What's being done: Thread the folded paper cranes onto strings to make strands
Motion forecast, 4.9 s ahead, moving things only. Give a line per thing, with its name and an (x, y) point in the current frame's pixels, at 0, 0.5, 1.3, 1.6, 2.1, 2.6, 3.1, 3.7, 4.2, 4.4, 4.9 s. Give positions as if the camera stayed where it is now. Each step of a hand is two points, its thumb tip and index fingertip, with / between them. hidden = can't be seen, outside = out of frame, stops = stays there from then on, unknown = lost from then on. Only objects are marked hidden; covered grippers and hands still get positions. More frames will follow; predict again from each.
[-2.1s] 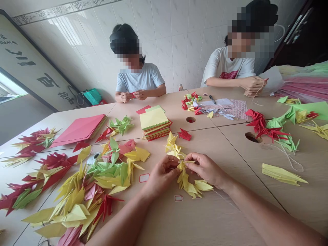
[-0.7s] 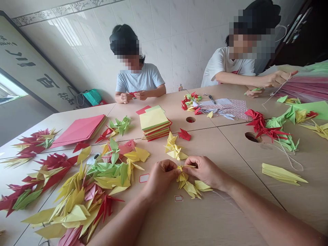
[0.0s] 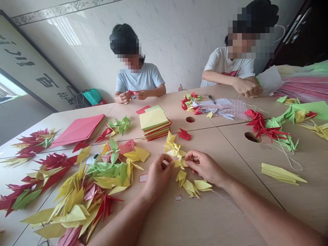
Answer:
left hand: (175, 162)/(172, 164) (180, 171)/(180, 165) (179, 169)/(179, 164) (181, 173)/(182, 165) (184, 168)/(180, 164) (183, 173)/(181, 166) (177, 170)/(179, 166) (183, 170)/(177, 168) (181, 167)/(175, 167) (175, 164)/(173, 163) (182, 176)/(181, 171)
right hand: (185, 161)/(186, 163) (184, 161)/(179, 155) (184, 166)/(184, 162) (183, 165)/(183, 166) (183, 162)/(186, 166) (182, 162)/(185, 167) (181, 169)/(185, 170) (181, 171)/(187, 173) (179, 167)/(185, 171) (182, 168)/(182, 166) (183, 165)/(184, 160)

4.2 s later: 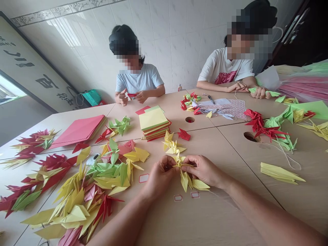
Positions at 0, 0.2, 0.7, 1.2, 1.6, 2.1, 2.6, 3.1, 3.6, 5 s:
strand of yellow paper cranes: (180, 163) (178, 161) (179, 159) (179, 158) (179, 158) (181, 156) (181, 156) (181, 157) (180, 156) (180, 152)
left hand: (181, 167)/(175, 167) (174, 164)/(172, 163) (182, 176)/(180, 171) (179, 167)/(181, 168) (175, 162)/(177, 162) (177, 165)/(176, 161) (180, 171)/(179, 161) (182, 171)/(181, 162) (180, 170)/(179, 161) (179, 176)/(179, 171)
right hand: (179, 167)/(184, 171) (181, 168)/(182, 166) (182, 165)/(183, 160) (181, 170)/(181, 169) (185, 165)/(184, 167) (184, 160)/(186, 164) (184, 164)/(186, 166) (185, 164)/(183, 166) (181, 169)/(183, 171) (184, 161)/(182, 157)

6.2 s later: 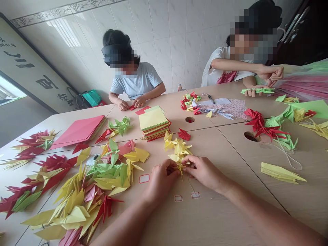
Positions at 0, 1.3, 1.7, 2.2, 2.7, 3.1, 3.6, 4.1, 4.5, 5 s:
strand of yellow paper cranes: (179, 151) (177, 154) (177, 156) (181, 192) (182, 182) (188, 199) (190, 201) (196, 193) (192, 186) (196, 181)
left hand: (179, 172)/(178, 169) (168, 156)/(166, 159) (176, 165)/(178, 160) (174, 186)/(177, 179) (183, 149)/(174, 137) (190, 184)/(201, 164) (196, 194)/(195, 165) outside/(201, 221) (176, 206)/(176, 201) (207, 196)/(206, 176)
right hand: (182, 168)/(181, 168) (181, 171)/(187, 175) (181, 181)/(186, 184) outside/(203, 243) (210, 182)/(209, 181) (216, 171)/(213, 159) (218, 172)/(213, 166) (232, 167)/(227, 160) (231, 175)/(225, 171) (223, 181)/(209, 167)

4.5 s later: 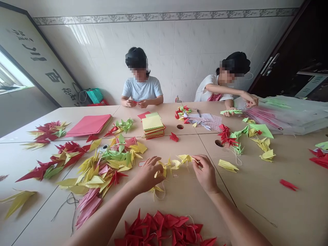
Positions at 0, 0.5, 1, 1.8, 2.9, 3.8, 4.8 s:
left hand: (163, 176)/(163, 174) (182, 174)/(184, 163) (179, 169)/(178, 163) (181, 173)/(179, 165) (174, 171)/(176, 165) (164, 180)/(166, 158) (160, 190)/(158, 166)
right hand: (196, 160)/(193, 157) (193, 166)/(187, 158) (191, 161)/(189, 164) (189, 166)/(185, 164) (184, 165)/(180, 162) (181, 167)/(180, 168) (164, 193)/(159, 180)

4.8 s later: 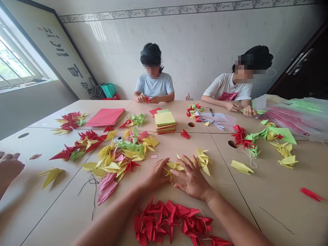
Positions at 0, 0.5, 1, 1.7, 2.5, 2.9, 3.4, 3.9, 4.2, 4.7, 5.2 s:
left hand: (170, 181)/(170, 159) (162, 168)/(162, 154) (161, 165)/(164, 158) (150, 166)/(152, 159) (151, 166)/(152, 162) (152, 166)/(152, 162) (151, 166)/(153, 162) (150, 167)/(153, 163) (149, 169)/(153, 163) stops
right hand: (175, 184)/(171, 172) (213, 153)/(211, 148) (205, 156)/(202, 150) (211, 160)/(210, 162) (219, 163)/(217, 165) (209, 165)/(207, 160) (203, 167)/(201, 162) (194, 176)/(190, 168) (189, 177)/(185, 167) (177, 184)/(173, 171) (165, 186)/(167, 175)

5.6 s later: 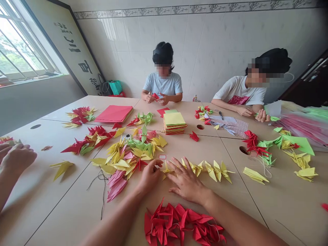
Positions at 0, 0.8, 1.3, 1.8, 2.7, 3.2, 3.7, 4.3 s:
right hand: (167, 191)/(165, 175) (230, 173)/(229, 166) (230, 171)/(226, 172) (220, 172)/(216, 169) (212, 171)/(210, 170) (209, 171)/(207, 168) (213, 169)/(212, 173) (202, 168)/(201, 173)

